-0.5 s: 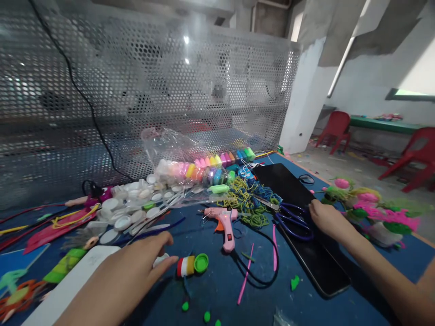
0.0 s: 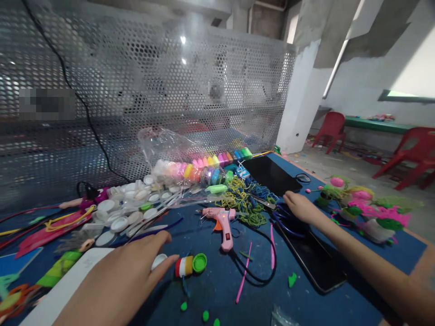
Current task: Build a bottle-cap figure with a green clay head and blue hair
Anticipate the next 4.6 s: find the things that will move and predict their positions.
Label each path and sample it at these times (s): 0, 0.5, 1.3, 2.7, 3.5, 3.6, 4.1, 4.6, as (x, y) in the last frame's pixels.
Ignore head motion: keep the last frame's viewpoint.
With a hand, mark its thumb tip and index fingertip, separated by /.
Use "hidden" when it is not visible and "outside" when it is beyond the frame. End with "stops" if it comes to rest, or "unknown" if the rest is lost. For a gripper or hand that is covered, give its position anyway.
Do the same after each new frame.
white bottle cap: (159, 263) (160, 263) (154, 230) (164, 253) (176, 247) (175, 245) (170, 244) (177, 244)
left hand: (171, 256)/(172, 245) (149, 275)/(164, 259) (150, 242)/(162, 215) (156, 271)/(173, 240) (176, 246)/(183, 247) (175, 244)/(179, 241) (162, 264)/(178, 249) (165, 265)/(179, 252)
right hand: (280, 198)/(284, 202) (307, 284)/(289, 269) (196, 221)/(180, 215) (197, 260)/(190, 272) (178, 261)/(180, 255) (174, 261)/(180, 255) (163, 273)/(177, 254) (166, 274)/(180, 256)

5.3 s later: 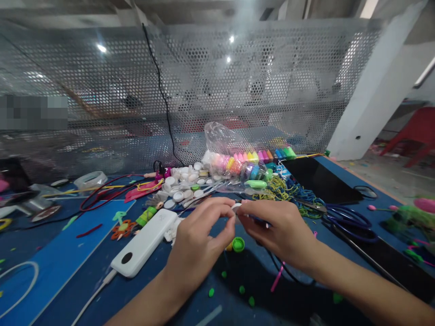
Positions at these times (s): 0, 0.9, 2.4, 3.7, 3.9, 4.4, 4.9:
white bottle cap: (237, 207) (248, 234) (241, 225) (223, 215) (226, 216) (229, 219) (232, 220)
left hand: (231, 218)/(237, 224) (246, 240)/(257, 222) (241, 214)/(241, 215) (221, 197)/(210, 196) (222, 200)/(216, 199) (223, 199)/(217, 197) (227, 237)/(234, 211)
right hand: (244, 218)/(236, 220) (256, 226)/(262, 243) (244, 223)/(244, 227) (229, 235)/(231, 213) (235, 209)/(230, 214) (228, 222)/(234, 219) (233, 226)/(241, 211)

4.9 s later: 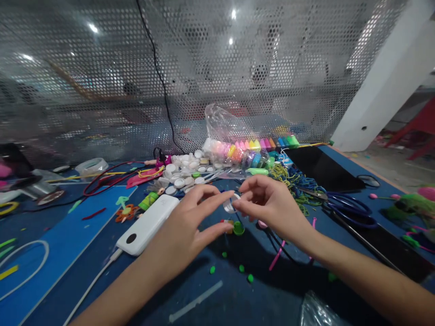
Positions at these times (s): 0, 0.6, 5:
white bottle cap: (231, 203) (197, 228) (188, 244)
short blue yarn piece: (230, 205) (194, 240) (177, 258)
left hand: (226, 220)/(234, 194) (194, 229)/(200, 215) (183, 246)/(193, 233)
right hand: (232, 209)/(241, 195) (259, 201)/(276, 214) unknown

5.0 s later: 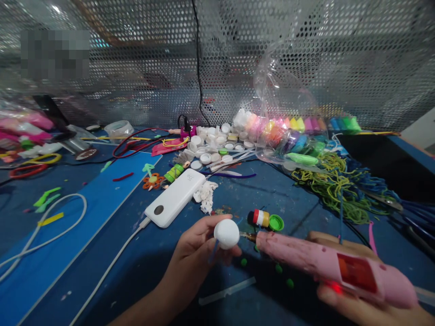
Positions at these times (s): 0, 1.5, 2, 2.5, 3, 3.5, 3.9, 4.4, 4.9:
white bottle cap: (226, 234) (235, 240) (230, 234) (202, 215) (198, 212) (210, 229) (223, 247) (229, 255) (230, 255)
striped bottle-cap figure with green head: (266, 220) (266, 220) (266, 220) (266, 220) (266, 220) (275, 230) (265, 244) (263, 255) (264, 256)
pink hot glue gun: hidden hidden (333, 287) (306, 186) (291, 201) stops
short blue yarn piece: (215, 249) (239, 265) (232, 252) (185, 219) (181, 215) (194, 240) (210, 255) (233, 278) (234, 281)
left hand: (222, 235)/(231, 221) (239, 252)/(233, 234) (234, 241)/(228, 231) (198, 219)/(199, 214) (194, 216)/(200, 208) (202, 234)/(207, 224) (221, 253)/(223, 241) (225, 263)/(226, 243) (229, 267)/(228, 246)

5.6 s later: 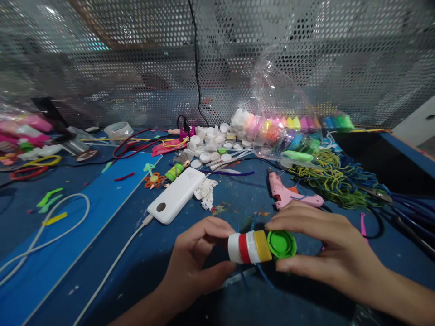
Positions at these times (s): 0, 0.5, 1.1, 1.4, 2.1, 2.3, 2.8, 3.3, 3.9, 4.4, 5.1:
white bottle cap: (234, 248) (235, 249) (236, 254) (238, 255) (236, 240) (233, 238) (234, 241) (235, 236) (238, 229) (249, 239) (247, 240)
striped bottle-cap figure with green head: (264, 245) (264, 244) (267, 249) (268, 250) (265, 241) (261, 242) (259, 246) (259, 239) (262, 229) (269, 232) (269, 233)
short blue yarn piece: (242, 275) (244, 276) hidden hidden hidden (242, 260) hidden hidden (240, 251) hidden hidden
left hand: (236, 266)/(233, 240) (237, 264)/(235, 241) (236, 269)/(236, 248) (239, 269)/(237, 248) (210, 282)/(212, 208) (229, 256)/(227, 242) (238, 251)/(240, 255) (234, 238)/(237, 241) (231, 227)/(235, 218) (251, 259)/(244, 229) (252, 253)/(243, 227)
right hand: (276, 266)/(268, 231) (276, 263)/(264, 230) (279, 271)/(268, 236) (281, 273)/(268, 236) (279, 259)/(271, 231) (274, 252)/(268, 239) (276, 257)/(266, 246) (273, 253)/(266, 237) (271, 237)/(266, 218) (268, 206)/(283, 232) (259, 246)/(256, 233)

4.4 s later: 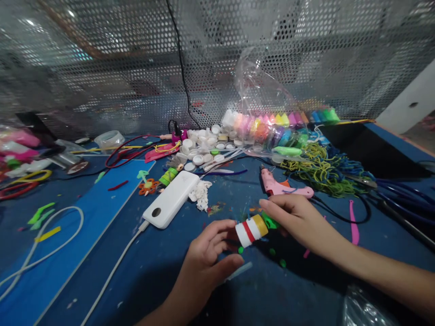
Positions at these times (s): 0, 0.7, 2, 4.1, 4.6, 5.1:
white bottle cap: (241, 235) (239, 236) (241, 217) (247, 191) stops
striped bottle-cap figure with green head: (259, 226) (260, 227) (259, 211) (246, 184) stops
left hand: (244, 253)/(237, 226) (245, 248)/(237, 224) (229, 223)/(224, 207) unknown
right hand: (257, 201)/(274, 225) (251, 240)/(249, 229) (253, 221)/(251, 211) outside/(335, 299) (413, 100)/(417, 70) (280, 194)/(276, 186)

